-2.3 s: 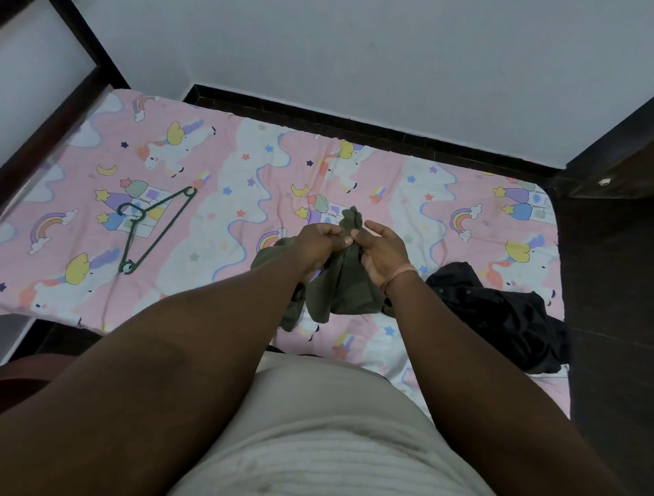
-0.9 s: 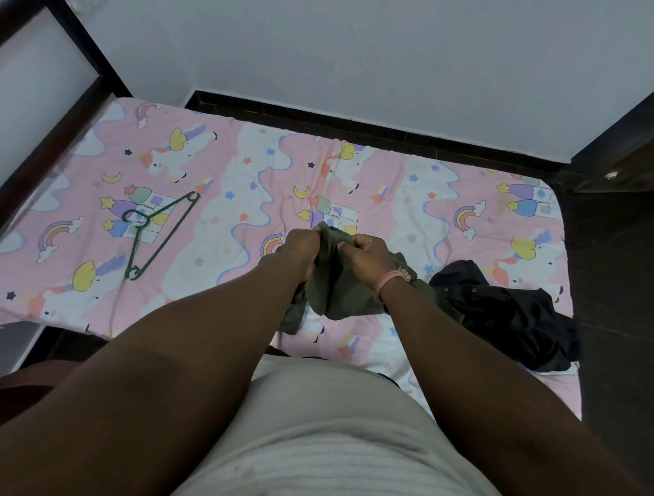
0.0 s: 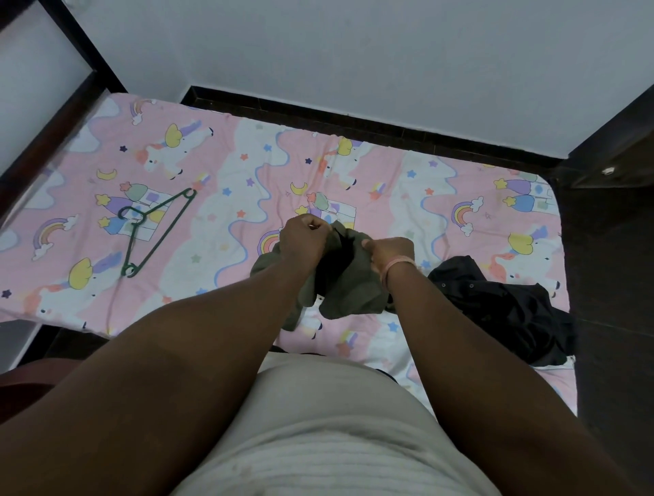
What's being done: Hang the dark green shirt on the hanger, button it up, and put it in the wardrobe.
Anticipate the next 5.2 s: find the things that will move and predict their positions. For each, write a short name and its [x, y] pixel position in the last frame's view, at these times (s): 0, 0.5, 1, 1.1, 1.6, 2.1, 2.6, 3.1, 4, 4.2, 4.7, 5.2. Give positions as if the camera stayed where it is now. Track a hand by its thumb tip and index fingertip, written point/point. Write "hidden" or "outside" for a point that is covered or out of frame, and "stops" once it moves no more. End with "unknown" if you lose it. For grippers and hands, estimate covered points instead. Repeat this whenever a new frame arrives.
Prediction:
dark green shirt: [347, 278] [345, 280] [345, 282] [345, 283] [344, 287] [345, 285] [342, 270] [343, 263] [358, 274] [345, 272] [347, 273] [340, 273]
left hand: [325, 230]/[330, 231] [344, 236]/[338, 243] [342, 236]/[335, 242] [340, 237]/[335, 242] [341, 240]/[338, 241] [336, 244]/[344, 246] [327, 247]/[328, 243] [315, 237]/[321, 236] [330, 248]/[331, 246] [332, 237]/[335, 243] [331, 236]/[332, 239] [338, 235]/[340, 234]
right hand: [359, 239]/[368, 248] [358, 234]/[356, 233] [355, 237]/[351, 240] [352, 238]/[347, 238] [349, 247]/[348, 246] [341, 247]/[346, 241] [346, 237]/[342, 237] [339, 214]/[340, 217] [369, 239]/[374, 251] [354, 242]/[354, 244] [357, 224]/[362, 240] [351, 229]/[349, 231]

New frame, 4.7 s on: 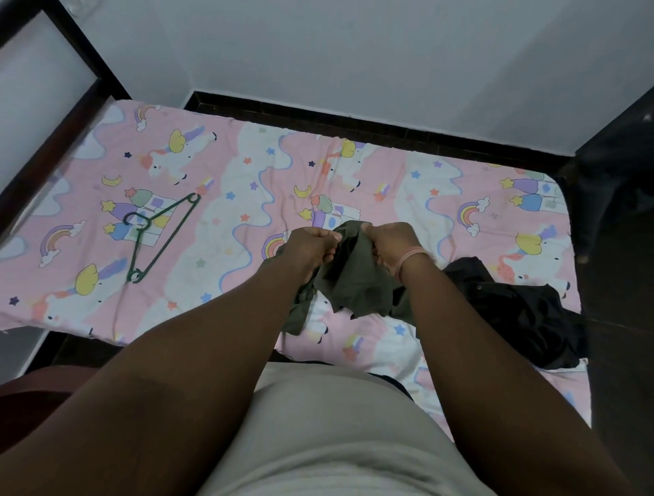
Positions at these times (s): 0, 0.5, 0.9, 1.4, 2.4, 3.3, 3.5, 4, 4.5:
dark green shirt: [353, 276] [346, 277] [346, 280] [345, 286] [342, 266] [341, 286] [342, 293] [340, 296] [337, 299]
left hand: [337, 240]/[337, 242] [343, 238]/[345, 238] [342, 244]/[342, 242] [345, 240]/[344, 246] [320, 294]/[324, 291] [344, 279]/[332, 292] [335, 273]/[333, 279] [334, 277]/[326, 264] [324, 290]/[317, 265]
right hand: [363, 227]/[367, 243] [356, 232]/[355, 234] [355, 243]/[351, 239] [352, 251]/[352, 252] [352, 288]/[348, 289] [347, 247]/[350, 252] [350, 278]/[354, 275] [342, 278]/[346, 269] [349, 299]/[346, 290]

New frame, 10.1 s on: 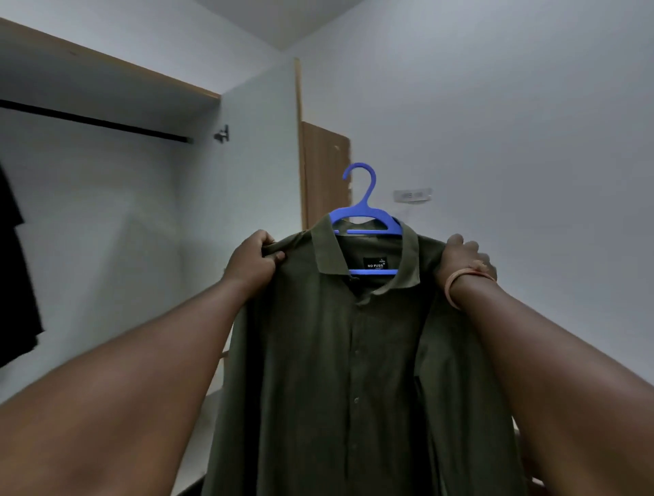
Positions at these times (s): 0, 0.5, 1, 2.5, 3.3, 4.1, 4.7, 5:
dark green shirt: [353, 368] [231, 360] [192, 350] [111, 291] [105, 274] [101, 273] [95, 279] [94, 277]
blue plastic hanger: [363, 214] [238, 227] [181, 230] [101, 206] [96, 215] [102, 215] stops
left hand: [281, 255]/[274, 254] [191, 252]/[153, 265] [163, 252]/[122, 236] [89, 227]/[77, 228] [90, 234]/[79, 237] [87, 228]/[87, 231] [79, 229]/[77, 235] [88, 230]/[87, 235]
right hand: [443, 271]/[455, 251] [275, 253]/[294, 267] [218, 248]/[237, 266] [141, 220]/[143, 238] [94, 232]/[98, 237] [97, 229]/[94, 229] [92, 233]/[85, 232] [91, 232]/[89, 230]

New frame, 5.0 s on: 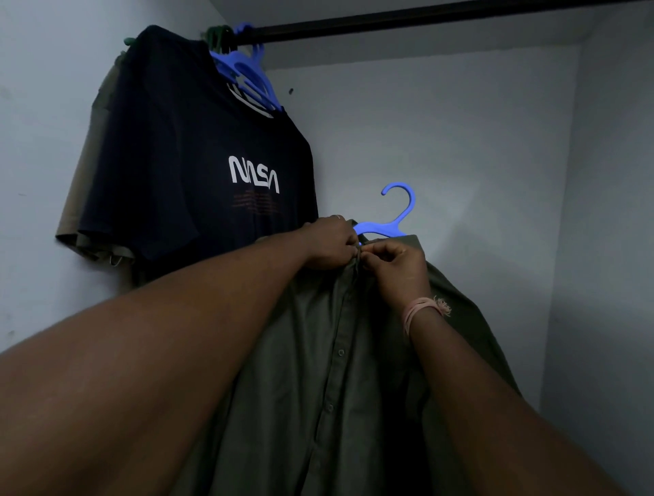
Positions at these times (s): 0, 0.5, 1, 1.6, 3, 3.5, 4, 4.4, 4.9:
dark green shirt: [342, 368] [340, 365] [348, 367] [337, 373] [338, 358] [340, 336] [345, 328] [362, 319] [365, 308]
blue plastic hanger: [388, 228] [384, 231] [381, 230] [374, 232] [368, 217] [361, 206] [367, 182] [372, 174] [383, 162]
left hand: [357, 252]/[350, 263] [347, 251]/[341, 262] [350, 251]/[345, 259] [354, 252]/[341, 256] [340, 233]/[344, 242] [335, 220]/[329, 204] [317, 208]/[282, 206] [310, 213]/[315, 214] [315, 200]/[329, 193]
right hand: [364, 258]/[360, 253] [363, 254]/[362, 244] [365, 260]/[371, 247] [369, 257]/[368, 246] [381, 242]/[377, 235] [414, 251]/[409, 252] [448, 263]/[440, 251] [481, 226]/[466, 222] [400, 126]/[400, 126]

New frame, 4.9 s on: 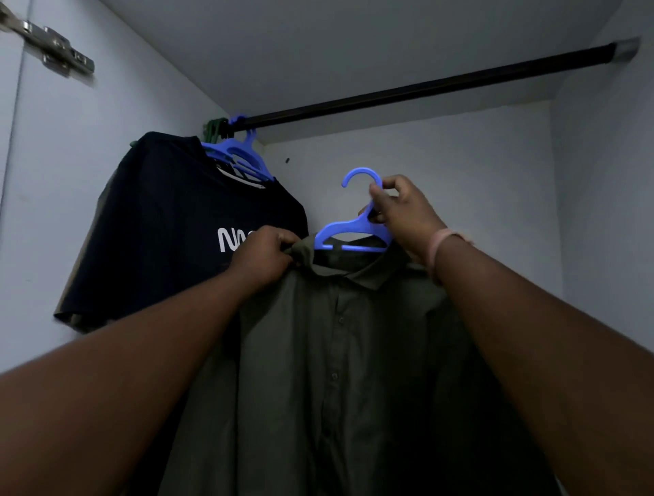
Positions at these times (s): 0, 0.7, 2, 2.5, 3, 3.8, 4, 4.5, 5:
dark green shirt: [347, 373] [334, 354] [282, 263] [258, 239] [235, 263] [230, 289] [206, 314] hidden hidden
blue plastic hanger: [358, 225] [351, 238] [297, 172] [280, 135] [258, 151] [255, 149] [255, 149] hidden hidden
left hand: [296, 264]/[308, 257] [314, 244]/[304, 256] [242, 166]/[226, 178] [229, 112]/[206, 115] [210, 167]/[184, 152] [155, 148]/[133, 133] [44, 119]/[9, 105] unknown
right hand: [367, 193]/[368, 193] [365, 204]/[357, 210] [348, 214]/[349, 219] [325, 178]/[330, 182] [298, 216]/[307, 201] [275, 178]/[282, 184] [198, 146]/[209, 143] unknown

